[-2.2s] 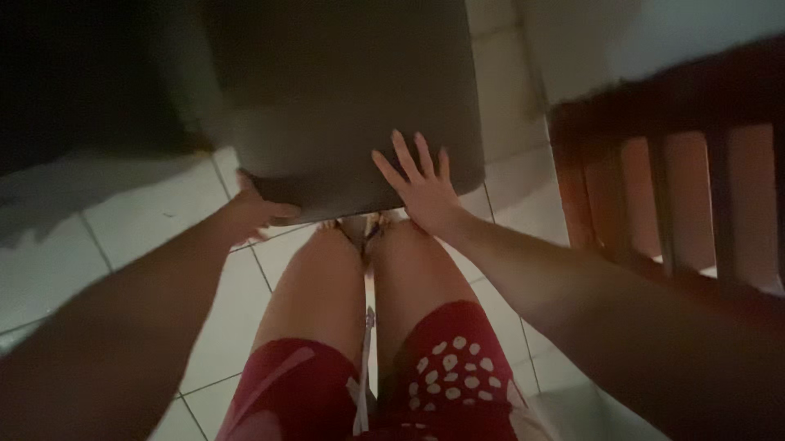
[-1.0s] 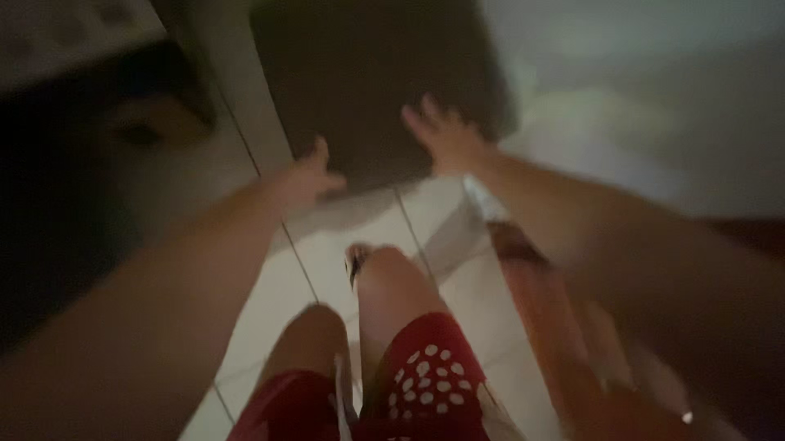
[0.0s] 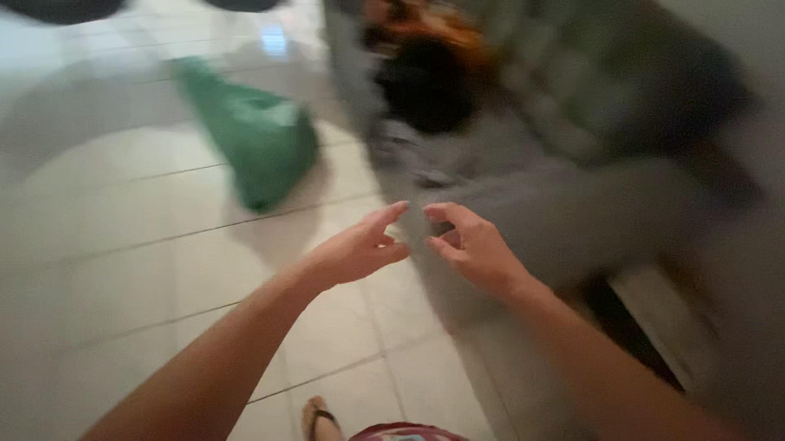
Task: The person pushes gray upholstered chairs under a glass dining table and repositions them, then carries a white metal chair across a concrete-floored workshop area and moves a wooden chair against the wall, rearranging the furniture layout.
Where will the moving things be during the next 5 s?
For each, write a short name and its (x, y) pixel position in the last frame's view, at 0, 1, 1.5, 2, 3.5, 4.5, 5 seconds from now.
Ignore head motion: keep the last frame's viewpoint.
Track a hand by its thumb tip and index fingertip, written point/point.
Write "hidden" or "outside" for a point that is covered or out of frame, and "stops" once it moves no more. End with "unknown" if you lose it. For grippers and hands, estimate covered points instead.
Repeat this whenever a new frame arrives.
left hand: (403, 251)/(400, 203) outside outside outside outside outside outside
right hand: (428, 240)/(426, 208) outside outside outside outside outside outside

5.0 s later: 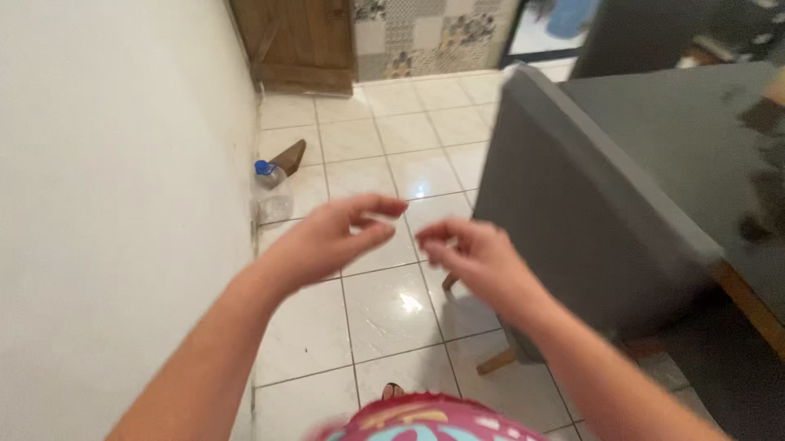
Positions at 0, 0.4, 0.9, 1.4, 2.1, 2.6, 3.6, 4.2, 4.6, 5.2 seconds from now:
brown wooden door: (300, 43) (300, 43) (300, 43) (300, 43) (300, 43) (300, 43) (300, 43) (300, 43) (300, 43) (242, 30)
left hand: (393, 226)/(405, 201) (352, 69)/(361, 64) outside outside outside outside outside outside outside outside
right hand: (426, 235)/(418, 228) (367, 61)/(365, 63) outside/(421, 2) outside outside outside outside outside outside outside

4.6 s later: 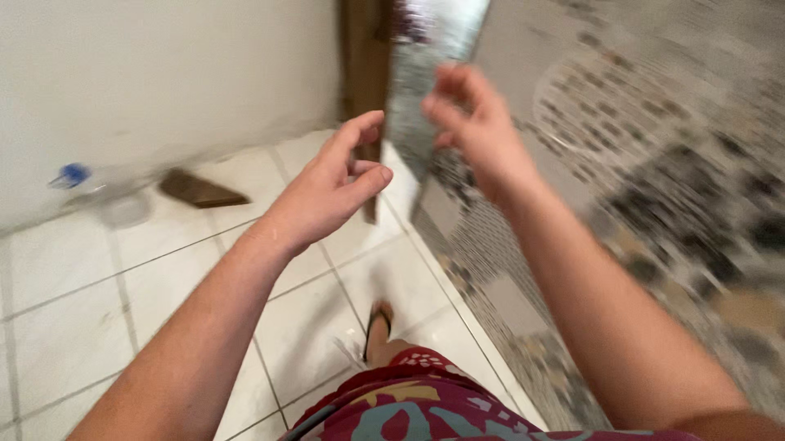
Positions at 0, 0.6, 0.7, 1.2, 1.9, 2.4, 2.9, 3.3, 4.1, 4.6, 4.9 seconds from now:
brown wooden door: (365, 86) (356, 34) (343, 33) (322, 51) hidden hidden hidden hidden hidden hidden hidden
left hand: (388, 176)/(378, 120) outside outside outside outside outside outside outside outside outside outside
right hand: (429, 106)/(437, 73) outside outside outside outside outside outside outside outside outside outside

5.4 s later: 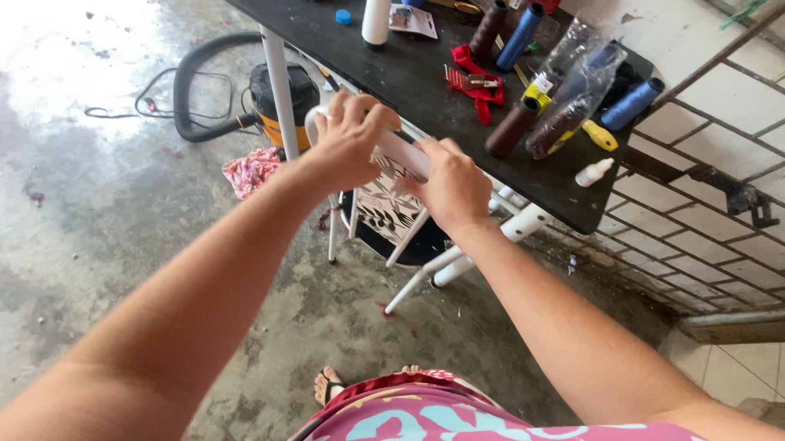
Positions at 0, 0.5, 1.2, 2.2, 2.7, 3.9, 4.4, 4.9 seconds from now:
white metal chair with floral backrest: (388, 208) (391, 157) (405, 125) (400, 69) hidden hidden hidden hidden
left hand: (375, 161)/(392, 121) (401, 119)/(403, 73) (401, 92)/(411, 45) (228, 132)/(181, 71) outside unknown
right hand: (399, 182)/(422, 157) (411, 116)/(436, 104) (420, 88)/(440, 65) (232, 99)/(209, 55) outside unknown

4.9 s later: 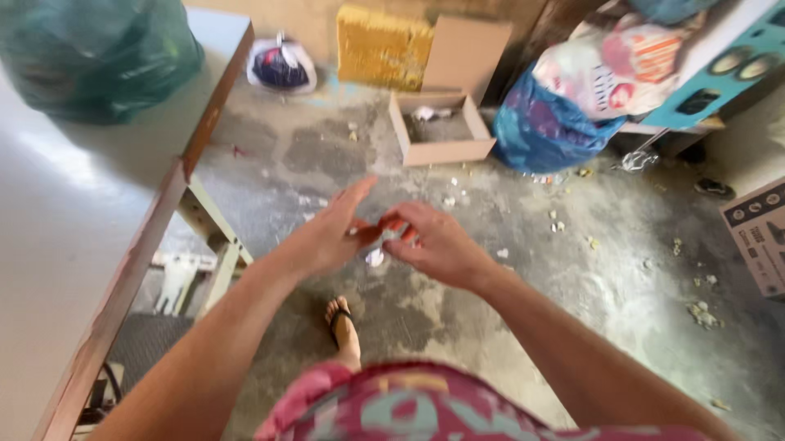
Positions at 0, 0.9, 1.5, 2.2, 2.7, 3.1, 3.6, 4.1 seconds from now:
left hand: (375, 227)/(372, 173) (312, 1)/outside outside outside outside outside outside outside
right hand: (387, 250)/(385, 224) outside outside outside outside outside outside outside

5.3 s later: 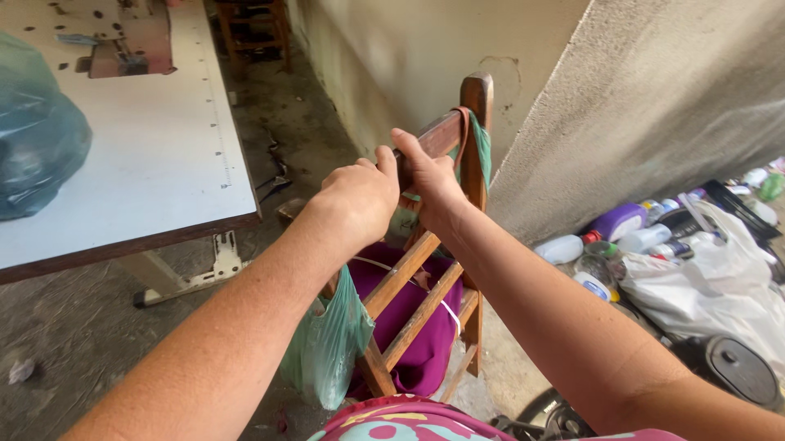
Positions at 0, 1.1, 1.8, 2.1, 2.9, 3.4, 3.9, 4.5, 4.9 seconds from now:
wooden chair with purple cushion: (411, 294) (397, 260) (347, 253) (331, 256) (322, 251) (350, 248) (377, 238) (372, 220) (358, 201)
left hand: (375, 225)/(375, 153) (321, 165)/(367, 143) (300, 198)/(336, 160) (305, 190)/(327, 158) (311, 187)/(306, 173) (337, 186)/(340, 177) (380, 175)/(383, 155) (368, 139)/(364, 120) (351, 109)/(341, 88)
right hand: (401, 133)/(400, 154) (455, 74)/(422, 92) (432, 138)/(369, 163) (392, 138)/(367, 201) (361, 174)/(373, 160) (390, 192)/(409, 177) (434, 180)/(452, 166) (413, 139)/(430, 121) (398, 109)/(410, 83)

